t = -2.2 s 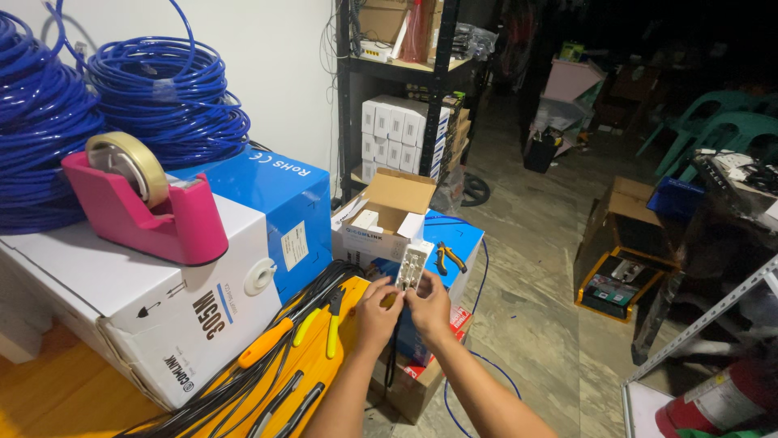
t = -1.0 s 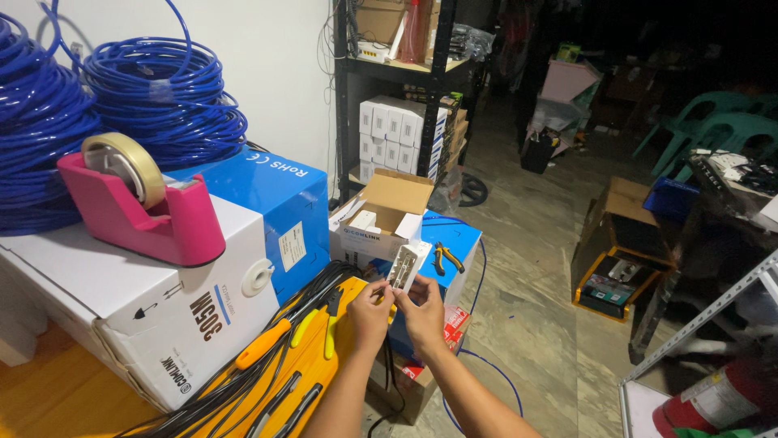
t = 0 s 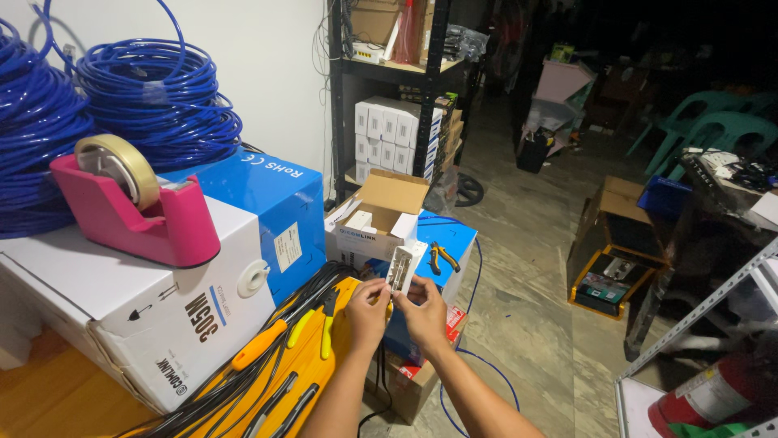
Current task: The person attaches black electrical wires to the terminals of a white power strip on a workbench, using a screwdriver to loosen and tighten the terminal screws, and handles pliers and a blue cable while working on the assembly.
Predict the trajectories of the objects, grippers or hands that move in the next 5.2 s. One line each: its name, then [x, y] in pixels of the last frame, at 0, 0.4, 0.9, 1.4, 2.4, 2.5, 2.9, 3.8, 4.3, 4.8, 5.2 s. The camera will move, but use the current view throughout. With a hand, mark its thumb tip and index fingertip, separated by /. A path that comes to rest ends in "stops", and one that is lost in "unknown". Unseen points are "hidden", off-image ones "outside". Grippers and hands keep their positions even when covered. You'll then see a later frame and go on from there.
white power strip base with black cord: [399, 270] [399, 270] [400, 270] [399, 274] [375, 272] [375, 273] [374, 273] [368, 269] stops
orange-handled screwdriver: [264, 341] [264, 341] [264, 341] [264, 341] [252, 353] [249, 354] [258, 356] [426, 345] [424, 340] [407, 328] [407, 318]
left hand: [387, 289]/[385, 285] [387, 290]/[385, 288] [388, 288]/[385, 286] [388, 293]/[381, 287] [375, 289]/[372, 277] [374, 289]/[372, 277] [373, 288]/[370, 278] [368, 284]/[364, 269] [369, 284]/[364, 269] [367, 282]/[361, 268] [364, 284]/[356, 268]
right hand: [396, 292]/[407, 278] [397, 293]/[407, 277] [396, 292]/[408, 277] [400, 296]/[405, 278] [278, 352]/[253, 338] [270, 354]/[248, 344] [279, 356]/[259, 343] [422, 361]/[450, 356] [419, 353]/[446, 349] [409, 350]/[425, 332] [408, 336]/[429, 323]

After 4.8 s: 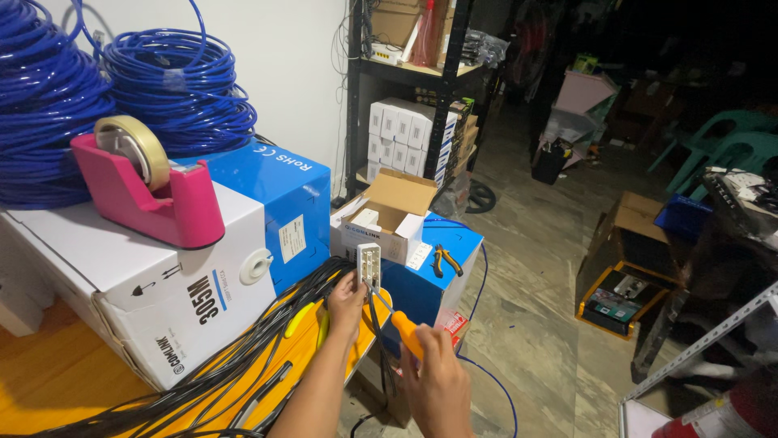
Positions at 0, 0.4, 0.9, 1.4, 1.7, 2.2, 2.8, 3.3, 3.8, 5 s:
white power strip base with black cord: [368, 268] [366, 267] [367, 269] [366, 269] [367, 269] [367, 270] [364, 269] [370, 270] [373, 269] [354, 259]
orange-handled screwdriver: [404, 326] [404, 316] [404, 307] [404, 304] [400, 305] [399, 300] [390, 300] [389, 296] [248, 323] [237, 335]
left hand: [368, 279]/[364, 264] [366, 281]/[359, 265] [366, 282]/[359, 267] [366, 280]/[358, 266] [365, 280]/[360, 266] [367, 280]/[361, 265] [366, 279]/[360, 265] [370, 280]/[366, 267] [373, 282]/[372, 271] [351, 277]/[346, 264]
right hand: [404, 349]/[421, 331] [404, 334]/[426, 322] [406, 320]/[426, 309] [408, 315]/[433, 312] [400, 321]/[422, 309] [398, 318]/[419, 308] [394, 319]/[404, 296] [387, 312]/[398, 291] [249, 347]/[242, 337] [358, 279]/[359, 271]

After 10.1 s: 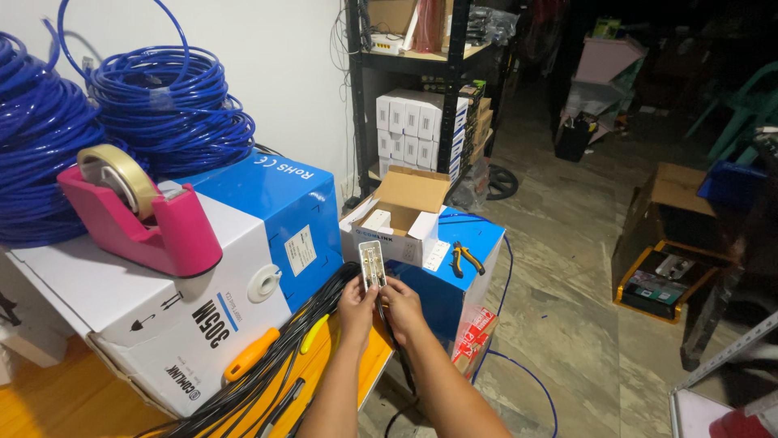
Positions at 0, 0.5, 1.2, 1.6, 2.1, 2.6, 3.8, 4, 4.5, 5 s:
white power strip base with black cord: [372, 265] [368, 266] [383, 267] [387, 269] [385, 270] [385, 269] [388, 271] [385, 270] [389, 271] [435, 235]
white power strip cover: [435, 255] [435, 255] [402, 261] [409, 269] [464, 253] [438, 257] stops
left hand: [375, 287]/[369, 273] [374, 285]/[367, 275] [386, 288]/[383, 272] [387, 288]/[386, 273] [385, 285]/[385, 274] [386, 285]/[385, 274] [389, 288]/[386, 277] [386, 285]/[385, 274] [384, 284]/[389, 277] [381, 279]/[393, 280]
right hand: [381, 287]/[376, 279] [427, 284]/[432, 270] [409, 247]/[411, 231] [414, 249]/[413, 240] [467, 253]/[472, 255] [429, 274]/[430, 266] [444, 264]/[444, 259] [403, 284]/[402, 282] [393, 295]/[396, 291] [435, 257]/[430, 263]

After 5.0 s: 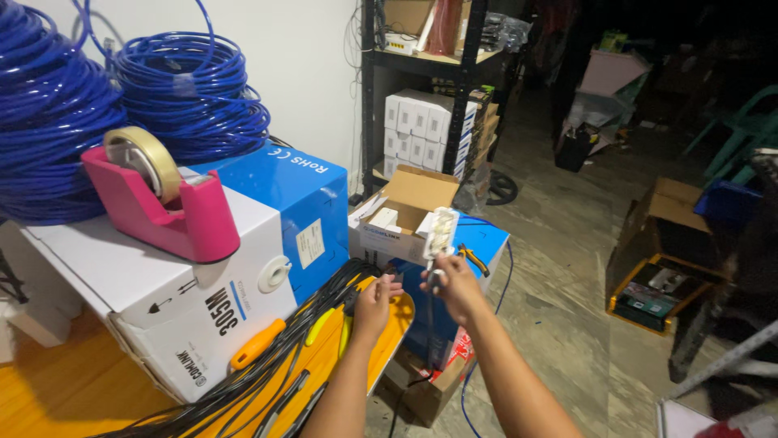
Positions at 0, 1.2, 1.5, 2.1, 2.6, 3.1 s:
white power strip base with black cord: [440, 235] [348, 278] [366, 290] stops
left hand: [385, 276]/[396, 277] [349, 292]/[349, 300] [364, 304]/[366, 307] [381, 321]/[359, 305] [376, 318]/[350, 298] [385, 305]/[373, 297]
right hand: [439, 257]/[434, 262] [378, 303]/[375, 306] [377, 317]/[380, 301] stops

